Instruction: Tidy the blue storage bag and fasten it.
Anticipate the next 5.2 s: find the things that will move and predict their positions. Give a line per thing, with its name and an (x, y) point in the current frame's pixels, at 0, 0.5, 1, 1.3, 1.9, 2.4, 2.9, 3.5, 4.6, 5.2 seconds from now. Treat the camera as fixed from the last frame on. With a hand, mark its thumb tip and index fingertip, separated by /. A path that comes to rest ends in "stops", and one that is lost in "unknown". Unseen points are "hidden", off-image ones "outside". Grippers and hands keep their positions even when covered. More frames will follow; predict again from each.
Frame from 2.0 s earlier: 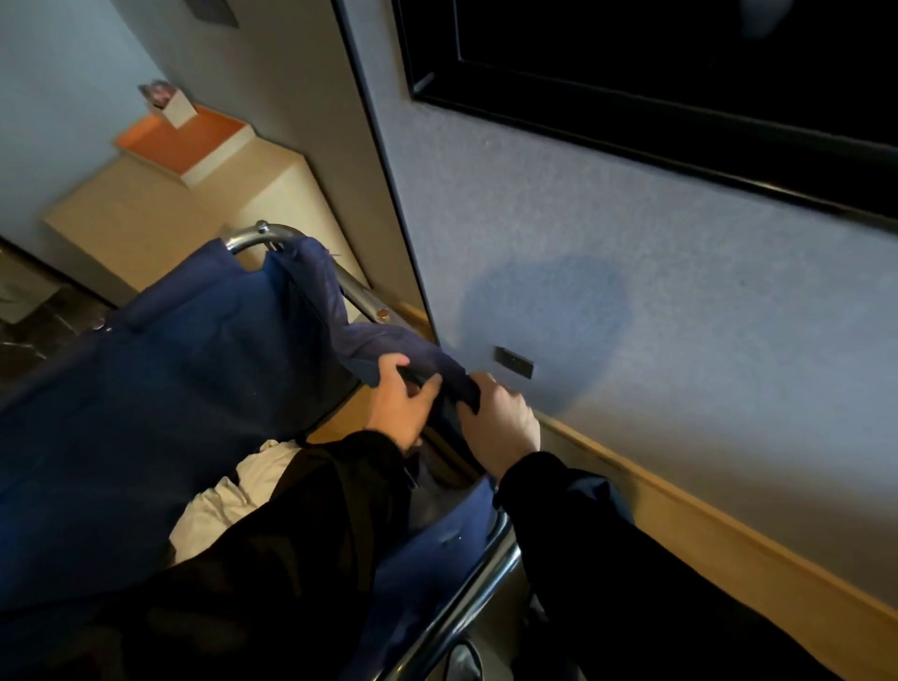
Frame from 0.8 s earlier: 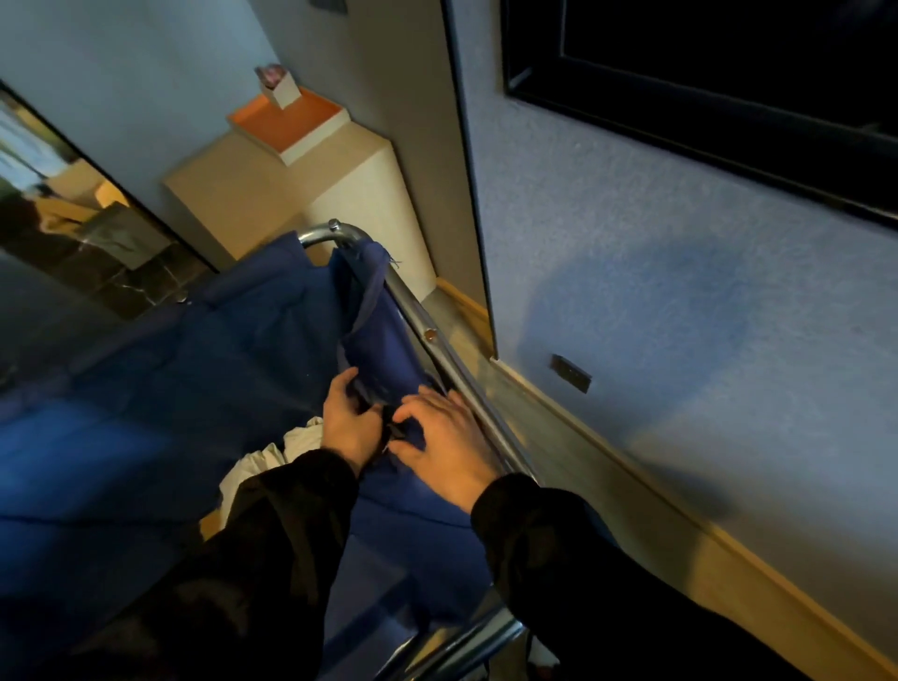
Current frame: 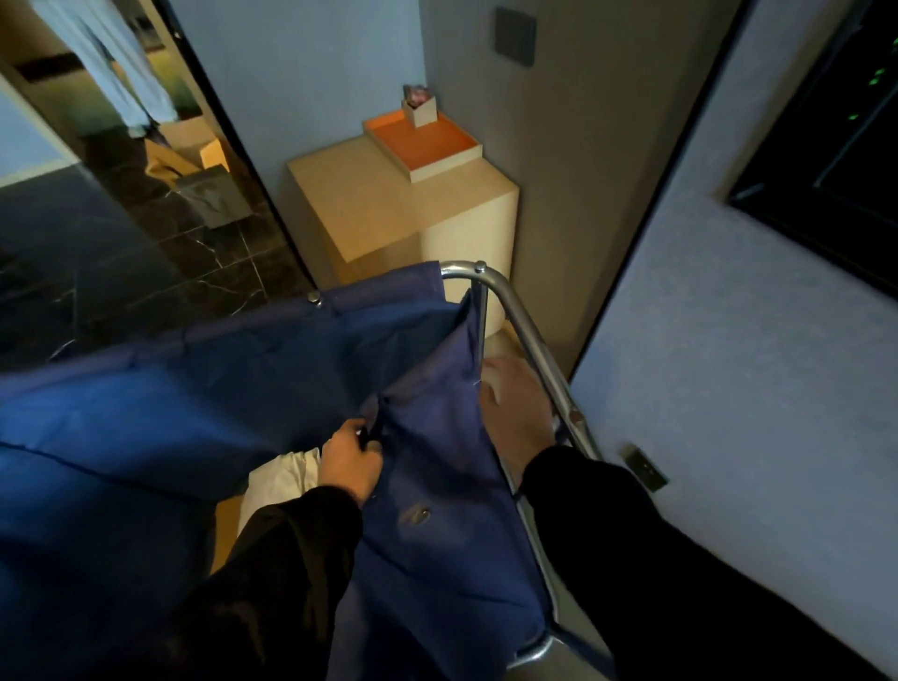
blue fabric storage bag: (309, 421) (278, 411) (246, 406) (234, 415) (211, 403) (239, 392) (212, 403) (132, 445) (111, 528) (107, 528)
left hand: (368, 446)/(363, 424) (336, 459)/(344, 453) (309, 464)/(308, 465) (302, 475)/(297, 465) (276, 349)/(267, 325) (255, 314)/(252, 316) (242, 325)/(254, 310) (204, 412)/(210, 384) (244, 467)/(245, 461) (245, 444)/(247, 448)
right hand: (482, 381)/(481, 373) (434, 369)/(470, 356) (377, 287)/(384, 262) (373, 279)/(383, 286) (337, 315)/(341, 319) (301, 368)/(315, 363) (250, 386)/(254, 378) (226, 430)/(225, 425) (248, 455)/(260, 441) (266, 437)/(252, 437)

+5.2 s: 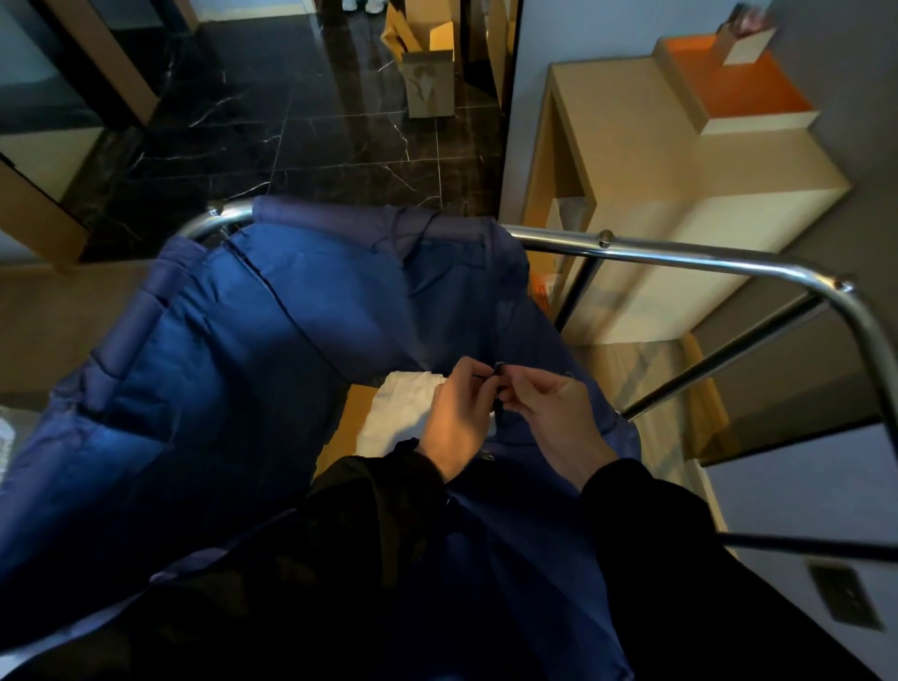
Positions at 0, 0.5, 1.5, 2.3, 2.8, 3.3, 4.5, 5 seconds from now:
blue fabric storage bag: (344, 400) (348, 404) (294, 391) (205, 441) (239, 439) (304, 421) (222, 384) (231, 403)
left hand: (493, 376)/(494, 382) (469, 393)/(476, 389) (384, 339)/(377, 353) (247, 315)/(246, 327) (295, 356)/(286, 365) (309, 358)/(319, 361) (241, 270)/(238, 278) (244, 338)/(238, 341)
right hand: (512, 378)/(499, 372) (478, 392)/(480, 379) (390, 348)/(392, 339) (254, 357)/(265, 323) (324, 437)/(334, 423) (356, 449)/(354, 462) (254, 329)/(234, 339) (293, 356)/(278, 365)

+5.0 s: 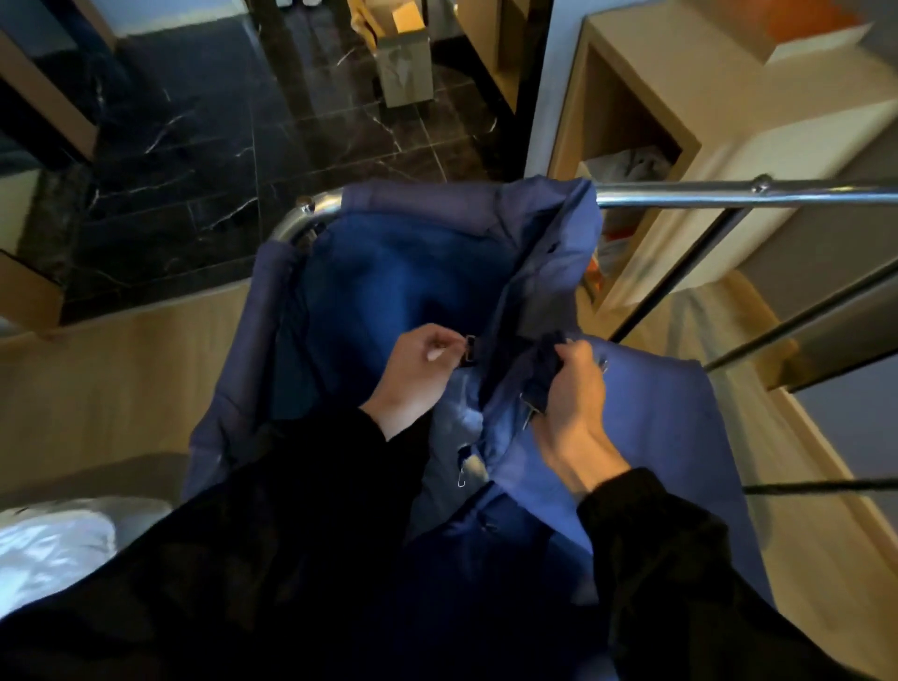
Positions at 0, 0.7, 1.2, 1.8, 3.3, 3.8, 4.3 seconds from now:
blue fabric storage bag: (484, 421) (478, 446) (461, 413) (368, 401) (348, 478) (262, 486) (202, 518)
left hand: (457, 346)/(466, 349) (317, 407)/(328, 389) (219, 391)/(229, 373) (200, 532)/(235, 515) (156, 674)/outside outside/(213, 678) outside
right hand: (547, 350)/(551, 362) (489, 452)/(477, 422) (398, 439)/(392, 426) (186, 472)/(207, 492) (126, 674)/(151, 647) outside outside

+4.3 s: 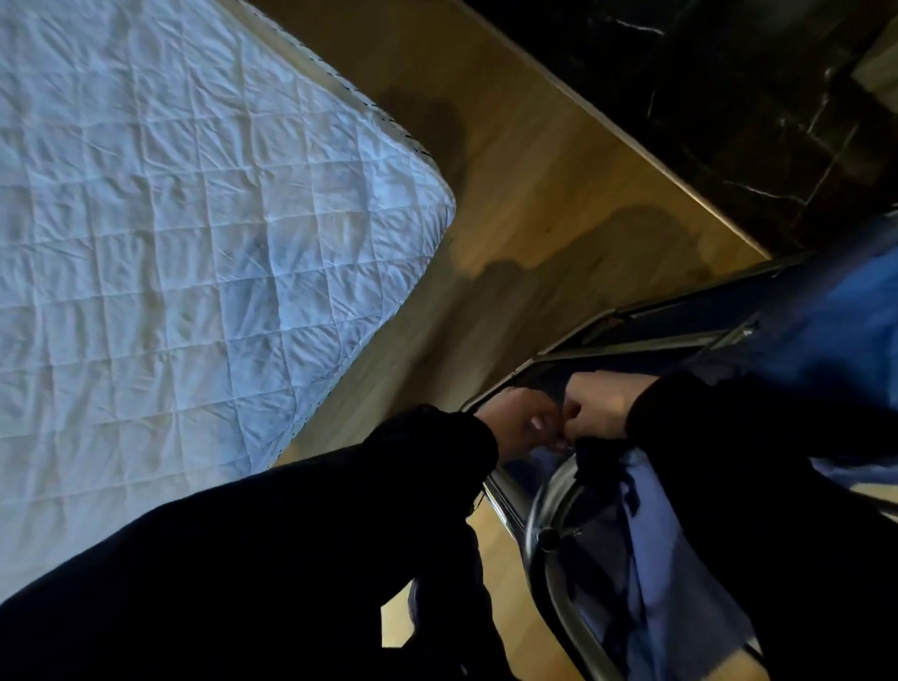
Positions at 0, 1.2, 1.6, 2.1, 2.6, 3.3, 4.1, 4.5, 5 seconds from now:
blue fabric storage bag: (730, 386) (709, 386) (711, 388) (726, 383) (719, 381) (725, 385) (716, 390) (724, 401) (833, 479)
left hand: (564, 437)/(551, 427) (544, 422)/(546, 417) (543, 422)/(543, 417) (540, 397)/(540, 406) (535, 394)/(539, 397) (532, 405)/(536, 412) (537, 378)/(537, 385) (542, 366)/(544, 373) (692, 380)/(687, 384)
right hand: (559, 436)/(573, 440) (551, 425)/(563, 432) (552, 426)/(555, 425) (556, 408)/(558, 412) (550, 397)/(556, 399) (535, 418)/(554, 410) (540, 383)/(559, 396) (546, 373)/(565, 375) (690, 399)/(686, 413)

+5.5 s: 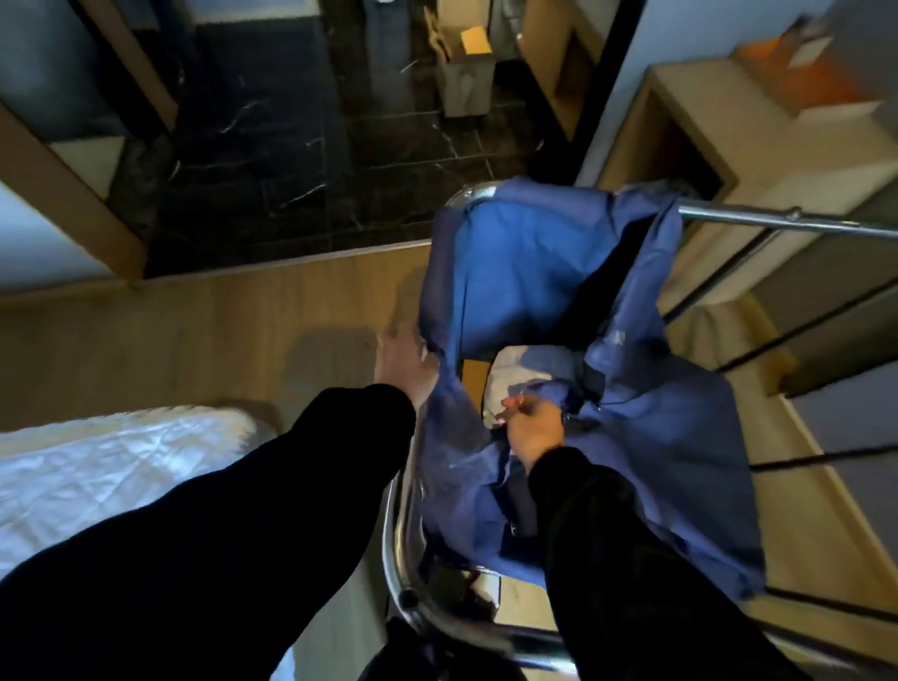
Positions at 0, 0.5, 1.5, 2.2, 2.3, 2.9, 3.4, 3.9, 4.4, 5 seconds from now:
blue fabric storage bag: (582, 379) (592, 378) (536, 322) (561, 319) (566, 314) (552, 301) (532, 305) (530, 303) (522, 300) (505, 306)
left hand: (431, 356)/(420, 338) (418, 316)/(428, 331) (418, 289)/(430, 282) (472, 275)/(475, 255) (480, 275)/(487, 257) (465, 285)/(468, 278) (456, 280)/(466, 284) (454, 278)/(456, 279) (453, 274)/(452, 280) (468, 282)/(470, 271)
right hand: (507, 418)/(496, 411) (495, 418)/(496, 405) (420, 306)/(446, 266) (471, 290)/(499, 261) (470, 284)/(495, 253) (477, 281)/(489, 233) (463, 268)/(473, 274) (453, 272)/(463, 271) (440, 264)/(459, 268) (475, 274)/(476, 265)

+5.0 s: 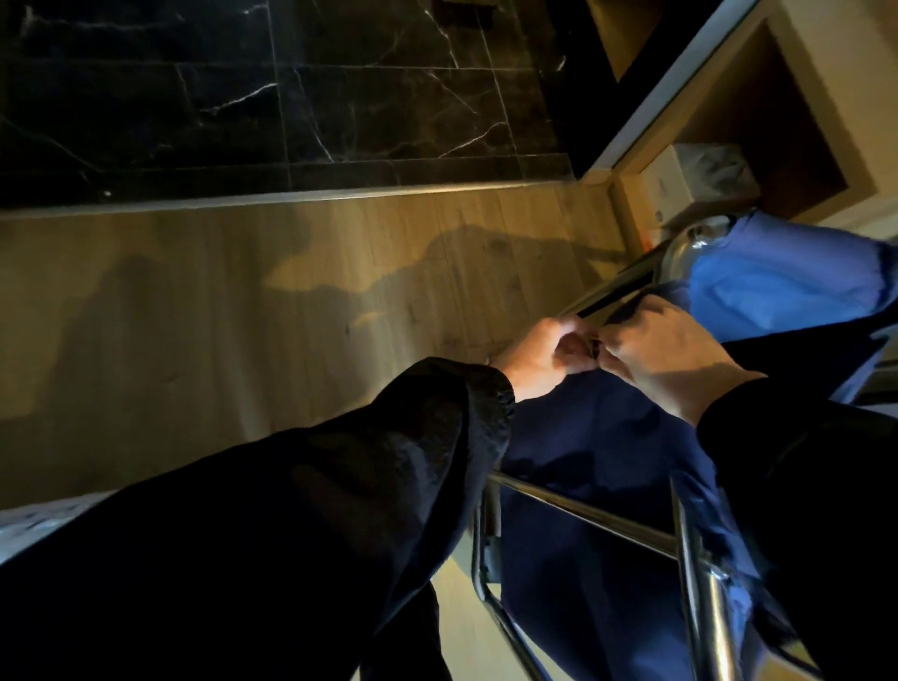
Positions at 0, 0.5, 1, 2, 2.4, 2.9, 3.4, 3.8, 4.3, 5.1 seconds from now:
blue fabric storage bag: (673, 435) (667, 430) (666, 434) (668, 433) (667, 428) (665, 426) (687, 414) (676, 413) (679, 418) (798, 395)
left hand: (590, 364)/(594, 346) (592, 364)/(595, 344) (595, 369)/(600, 352) (589, 370)/(613, 347) (590, 343)/(594, 333) (587, 359)/(609, 351) (609, 361)/(610, 342) (590, 363)/(604, 355) (607, 361)/(611, 355) (630, 320)/(649, 309)
right hand: (609, 358)/(625, 355) (626, 359)/(631, 356) (617, 352)/(630, 357) (635, 367)/(633, 359) (642, 378)/(632, 363) (631, 346)/(630, 353) (613, 337)/(616, 335) (611, 334)/(624, 337) (639, 366)/(641, 362) (668, 293)/(655, 290)

